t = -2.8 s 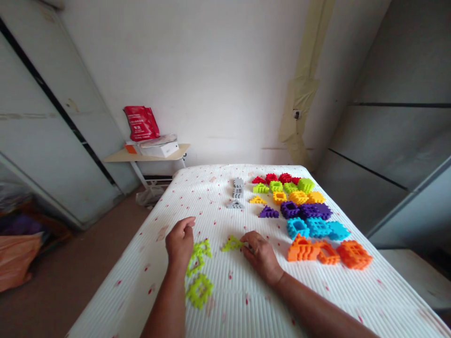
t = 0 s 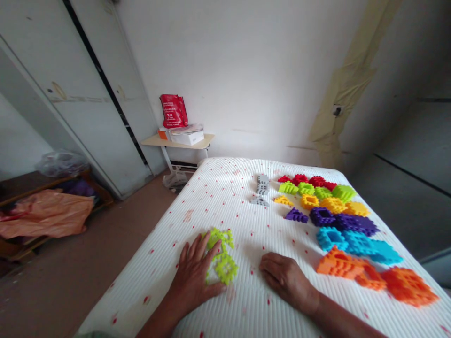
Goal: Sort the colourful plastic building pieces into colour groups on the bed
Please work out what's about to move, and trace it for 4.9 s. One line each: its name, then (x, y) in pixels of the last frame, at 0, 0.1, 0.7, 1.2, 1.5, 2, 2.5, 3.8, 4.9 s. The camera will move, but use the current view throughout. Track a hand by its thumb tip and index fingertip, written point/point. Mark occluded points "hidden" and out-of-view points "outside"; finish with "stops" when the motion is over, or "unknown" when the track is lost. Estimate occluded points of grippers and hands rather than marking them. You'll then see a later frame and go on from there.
lime green triangle piece: (225, 238) (232, 236) (242, 232) (242, 232) (242, 232) (240, 231) (276, 189) (290, 183) hidden
lime green square piece with small opening: (225, 269) (233, 256) (232, 231) (230, 226) (215, 212) stops
left hand: (218, 287)/(219, 243) (230, 271)/(228, 237) (219, 228)/(223, 223) (228, 231)/(231, 218) (217, 216)/(212, 206) (216, 213)/(214, 205) (209, 203)/(207, 197) stops
right hand: (264, 270)/(260, 275) (264, 270)/(261, 276) (267, 269)/(263, 275) (268, 269)/(264, 275) (262, 247)/(256, 246) (250, 234)/(244, 233) (289, 195)/(284, 192) (299, 187)/(295, 187) (233, 227)/(230, 226)

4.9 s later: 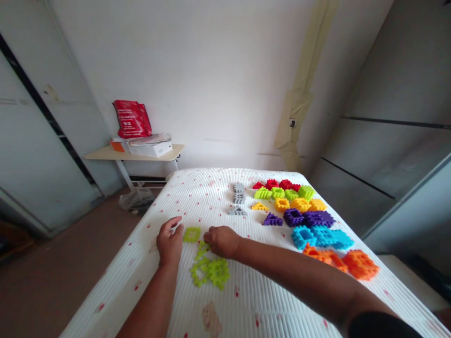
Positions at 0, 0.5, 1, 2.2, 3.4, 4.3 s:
lime green triangle piece: (202, 248) (237, 199) (262, 188) hidden hidden hidden
lime green square piece with small opening: (192, 235) (192, 235) (192, 235) (190, 234) (208, 236) (212, 236)
left hand: (181, 225)/(180, 218) (181, 224)/(179, 218) (182, 224)/(179, 219) (179, 228)/(175, 223) (200, 240)/(201, 231) (206, 246)/(206, 225)
right hand: (212, 246)/(209, 245) (248, 201)/(242, 199) (272, 190)/(267, 189) (259, 247)/(250, 248) (252, 279)/(256, 284) (254, 277)/(255, 285)

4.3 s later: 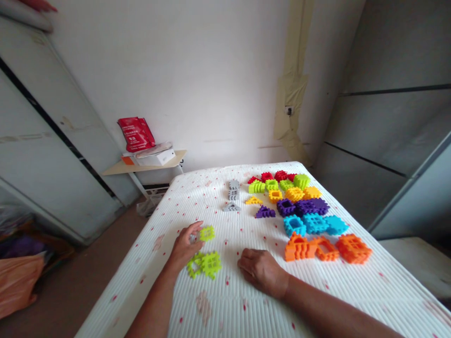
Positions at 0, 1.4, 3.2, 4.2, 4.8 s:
lime green square piece with small opening: (206, 233) (288, 179) hidden hidden hidden
left hand: (200, 242)/(201, 223) (204, 234)/(197, 223) (195, 279)/(203, 258) (208, 271)/(217, 257) (208, 269)/(212, 251)
right hand: (244, 267)/(245, 275) (292, 183)/(286, 175) (245, 278)/(245, 286) stops

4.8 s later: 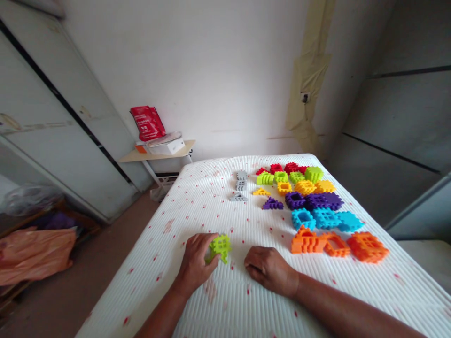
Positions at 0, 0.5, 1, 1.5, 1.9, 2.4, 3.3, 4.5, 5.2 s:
lime green four-pane window piece: (221, 245) (220, 242) (218, 239) (213, 232) (234, 241) (240, 249) (243, 250) (274, 176) (296, 173)
left hand: (215, 254)/(218, 237) (214, 249)/(214, 234) (211, 245)/(210, 232) (208, 240)/(202, 226) (227, 249)/(222, 233) (231, 257)/(229, 239) (233, 258)/(234, 241) (272, 183)/(274, 175) (295, 176)/(294, 173)
right hand: (250, 268)/(248, 273) (250, 269)/(248, 273) (250, 270)/(249, 272) (249, 269)/(247, 270) (253, 254)/(246, 240) (248, 263)/(243, 242) (254, 266)/(243, 242) (283, 289)/(285, 294) unknown

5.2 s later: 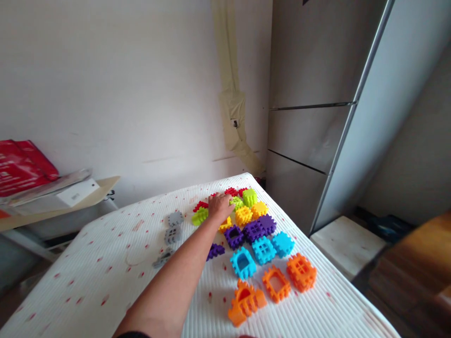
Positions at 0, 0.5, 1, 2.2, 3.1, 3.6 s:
lime green triangle piece: outside outside outside outside (194, 302) (173, 288)
left hand: (233, 205)/(232, 202) (233, 207)/(233, 205) (192, 221)/(196, 219) outside/(163, 336) (181, 321)/(186, 314) (156, 312)/(165, 305)

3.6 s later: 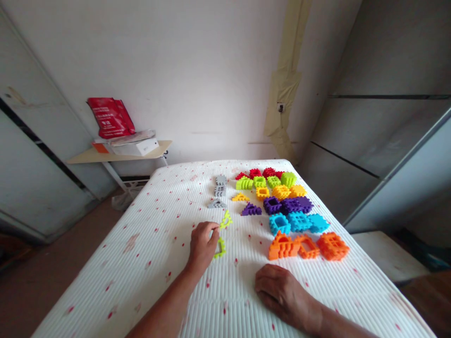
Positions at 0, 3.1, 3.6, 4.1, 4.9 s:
lime green triangle piece: (225, 221) (240, 182) stops
lime green square frame piece: (219, 248) (219, 248) (219, 248) (219, 248) (234, 210)
left hand: (216, 230)/(219, 229) (235, 181)/(237, 183) (235, 181)/(235, 182) (184, 215)/(185, 217) (178, 222)/(179, 223)

